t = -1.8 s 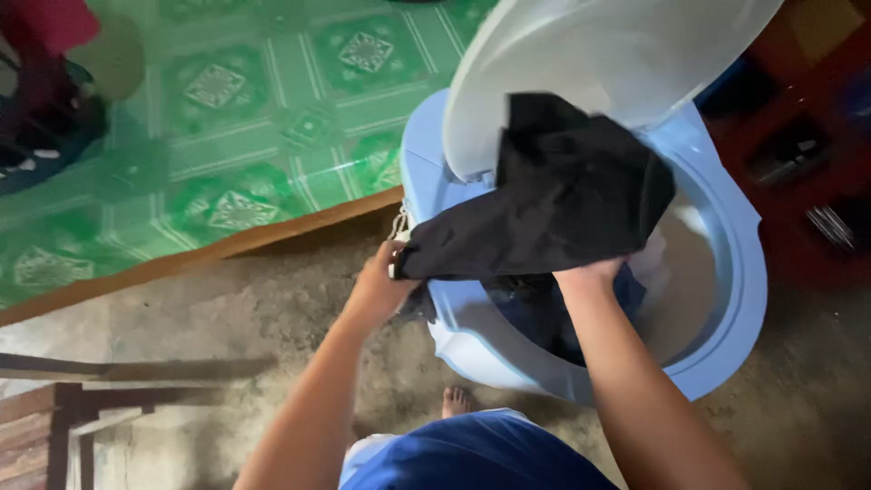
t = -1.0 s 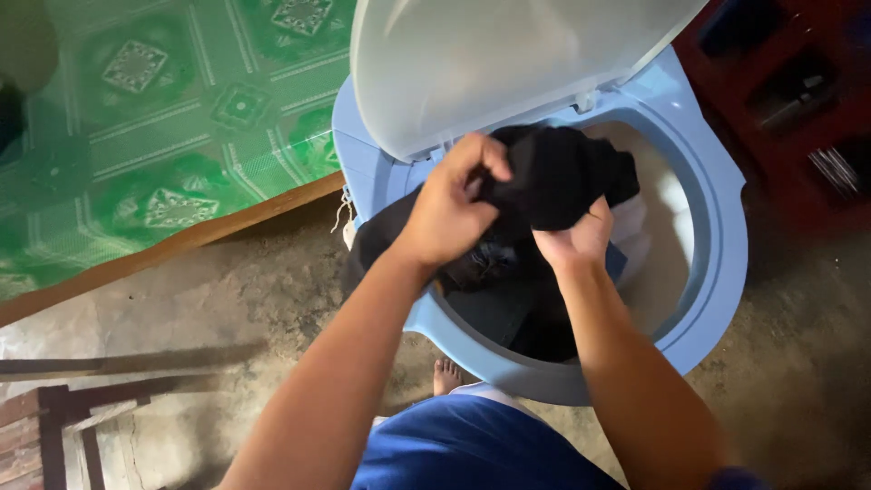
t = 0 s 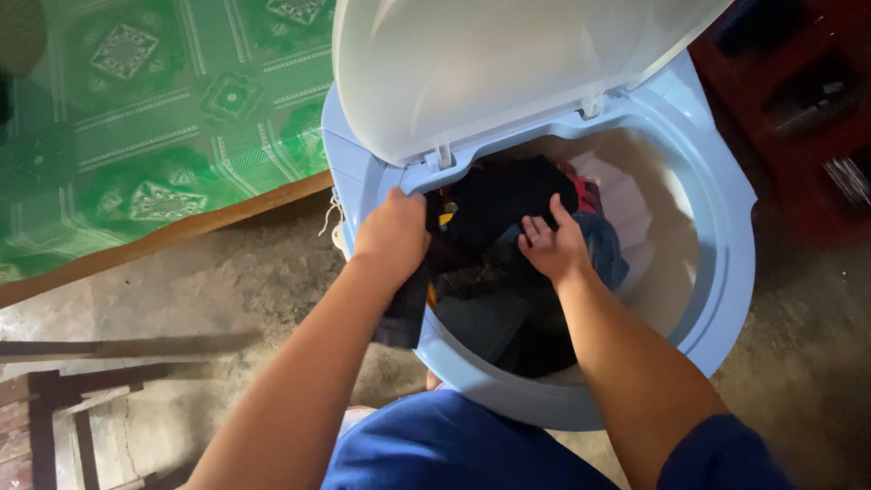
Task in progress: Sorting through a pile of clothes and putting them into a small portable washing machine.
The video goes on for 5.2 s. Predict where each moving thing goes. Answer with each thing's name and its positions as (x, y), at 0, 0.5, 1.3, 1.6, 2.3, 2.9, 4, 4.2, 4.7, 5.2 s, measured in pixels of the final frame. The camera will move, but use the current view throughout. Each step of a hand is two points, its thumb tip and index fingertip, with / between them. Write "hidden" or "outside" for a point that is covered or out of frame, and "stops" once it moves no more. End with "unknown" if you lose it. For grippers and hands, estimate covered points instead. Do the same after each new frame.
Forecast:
black garment: (483, 211) (519, 175) (497, 185) (522, 180) stops
left hand: (411, 225)/(412, 211) (486, 200)/(500, 190) (433, 255)/(439, 227) (366, 240)/(359, 197) outside outside outside outside outside outside
right hand: (561, 195)/(543, 212) (532, 176)/(512, 171) (461, 227)/(458, 212) (399, 187)/(389, 186) outside outside outside outside outside outside

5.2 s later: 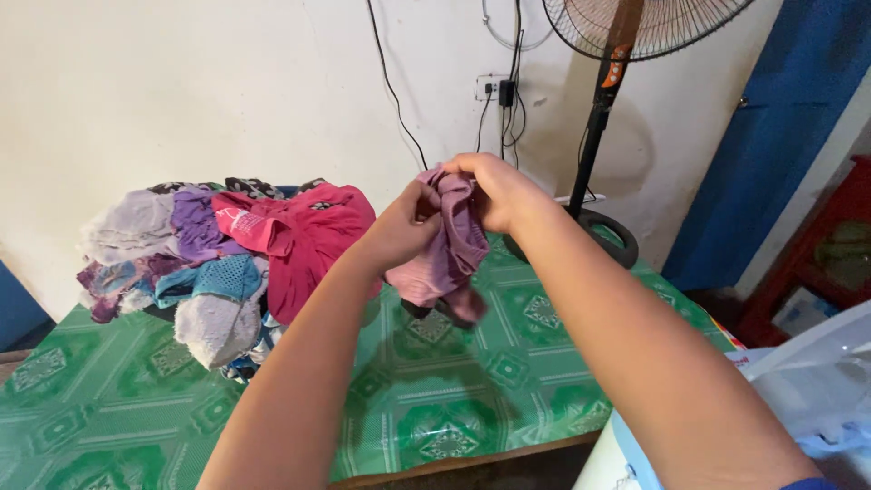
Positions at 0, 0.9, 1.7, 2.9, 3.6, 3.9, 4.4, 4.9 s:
mauve ribbed shorts: (442, 252) (438, 291) (424, 348) outside outside outside outside outside
left hand: (441, 219)/(438, 205) (364, 258)/(382, 251) (328, 283)/(327, 270) (710, 427)/(686, 395) (802, 485)/(771, 471) (803, 486)/(793, 461) outside outside
right hand: (447, 166)/(439, 172) (468, 207)/(457, 185) (549, 270)/(535, 275) outside/(849, 449) outside outside outside outside

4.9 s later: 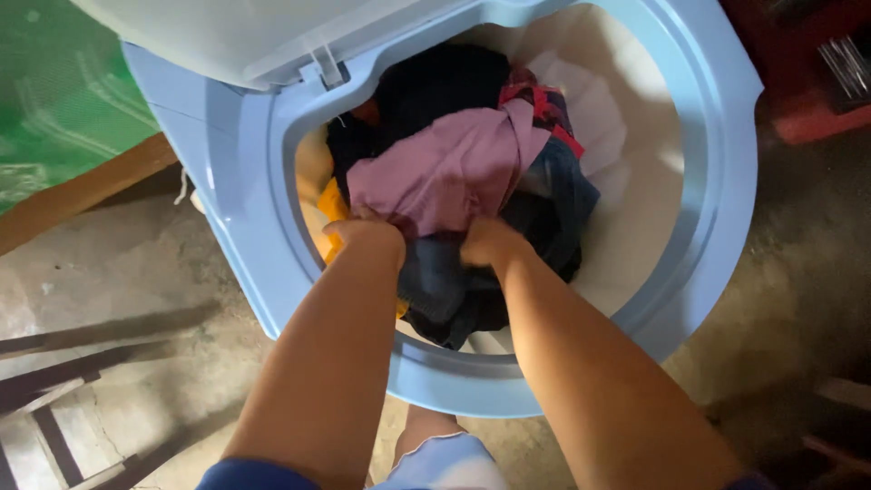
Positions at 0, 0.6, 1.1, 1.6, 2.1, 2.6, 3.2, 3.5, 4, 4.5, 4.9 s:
mauve ribbed shorts: (442, 170) (405, 131) (397, 131) (407, 130) (416, 137) (401, 139) hidden hidden hidden hidden hidden
left hand: (394, 260)/(391, 219) (388, 216)/(367, 162) (392, 190)/(369, 158) (391, 210)/(372, 220) (389, 186)/(366, 196) (386, 206)/(392, 183) (98, 192)/(105, 147) outside outside outside outside
right hand: (471, 258)/(475, 246) (424, 187)/(425, 122) (416, 180)/(428, 122) (429, 243)/(439, 204) (449, 260)/(463, 233) (409, 212)/(419, 196) (243, 201)/(288, 195) (44, 138)/(117, 117) outside outside outside

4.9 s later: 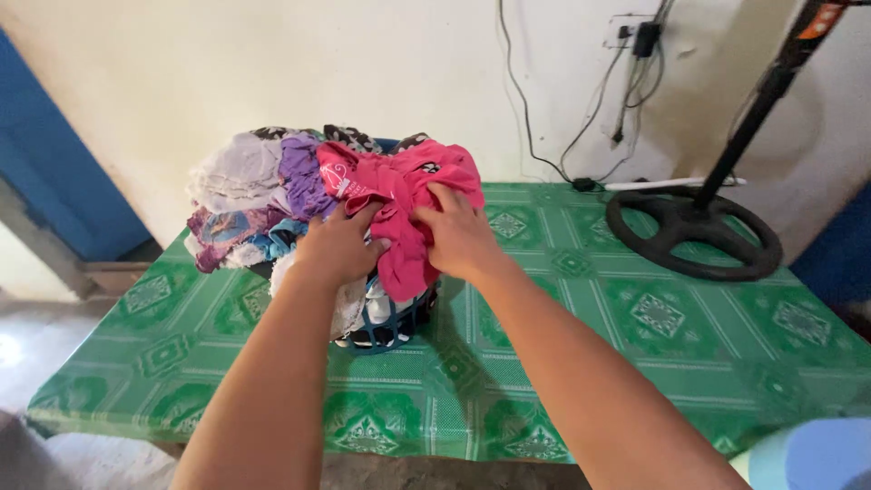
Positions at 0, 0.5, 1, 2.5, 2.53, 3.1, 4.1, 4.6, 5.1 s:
lilac floral camisole: (303, 174) (303, 174) (312, 169) (371, 144) (377, 141) (454, 170) (617, 244) (682, 328) (694, 360)
left hand: (389, 246)/(377, 201) (377, 230)/(373, 217) (328, 211)/(293, 169) (340, 143)/(335, 125) (345, 153)/(339, 132) (412, 205)/(407, 168) (544, 193)/(539, 184) (647, 258)/(635, 254) (626, 263)/(613, 265)
right hand: (432, 252)/(414, 216) (432, 235)/(416, 216) (352, 174)/(353, 152) (415, 127)/(403, 113) (422, 123)/(410, 110) (555, 122)/(538, 120) (755, 228)/(738, 215) (815, 320)/(794, 303) (849, 366)/(842, 374)

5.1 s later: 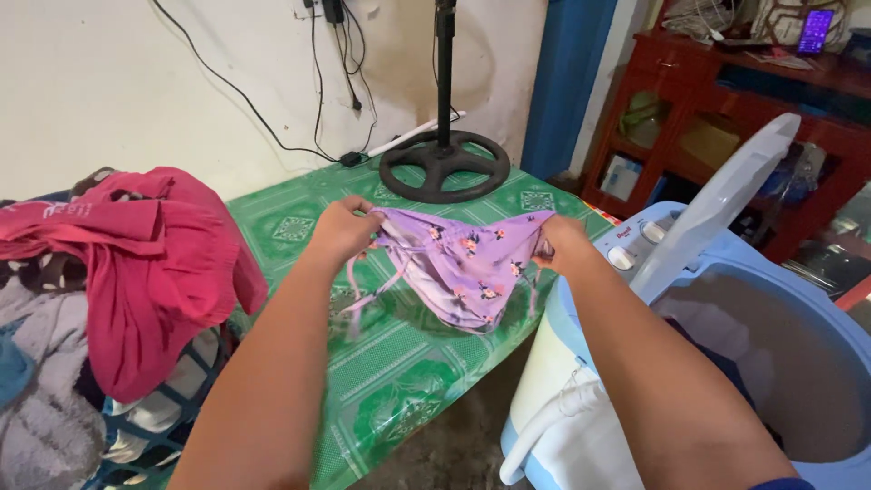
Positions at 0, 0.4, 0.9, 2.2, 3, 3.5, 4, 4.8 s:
lilac floral camisole: (463, 263) (404, 284) (361, 320) (366, 305) (384, 314) (449, 348) (449, 383) (441, 430)
left hand: (383, 216)/(377, 221) (374, 204)/(365, 208) (327, 208)/(327, 223) (248, 275)/(248, 283) (301, 317)/(274, 296) (321, 323)/(331, 322) (371, 431)/(355, 419) outside/(294, 484)
right hand: (540, 215)/(540, 222) (456, 224)/(454, 222) (376, 280)/(371, 275) (472, 219)/(472, 210) (488, 227)/(492, 227) (507, 279)/(507, 283) (541, 321)/(530, 301) (533, 362)/(530, 334)

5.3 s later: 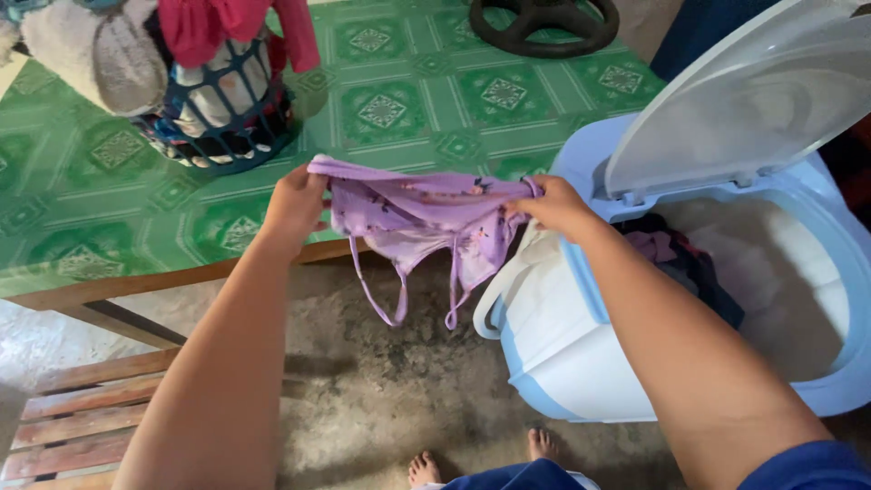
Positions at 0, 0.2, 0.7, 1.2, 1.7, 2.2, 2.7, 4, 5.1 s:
lilac floral camisole: (425, 218) (489, 181) (659, 205) (626, 261) (671, 250) (643, 264) (620, 264) hidden hidden
bright pink garment: (229, 24) (229, 24) (229, 24) (229, 24) (229, 24) (229, 24) (229, 24) (229, 24) (259, 22)
left hand: (324, 169)/(331, 170) (388, 152)/(405, 168) (587, 251)/(578, 218) (605, 251)/(609, 236) (691, 242)/(687, 227) (642, 231)/(639, 226) (631, 239)/(625, 232) (347, 111)/(323, 81) outside
right hand: (509, 210)/(512, 196) (604, 141)/(579, 137) (767, 149)/(731, 145) (669, 265)/(669, 263) (696, 243)/(682, 237) (677, 246)/(665, 242) (636, 267)/(629, 263) (434, 86)/(426, 80) (252, 7)/outside

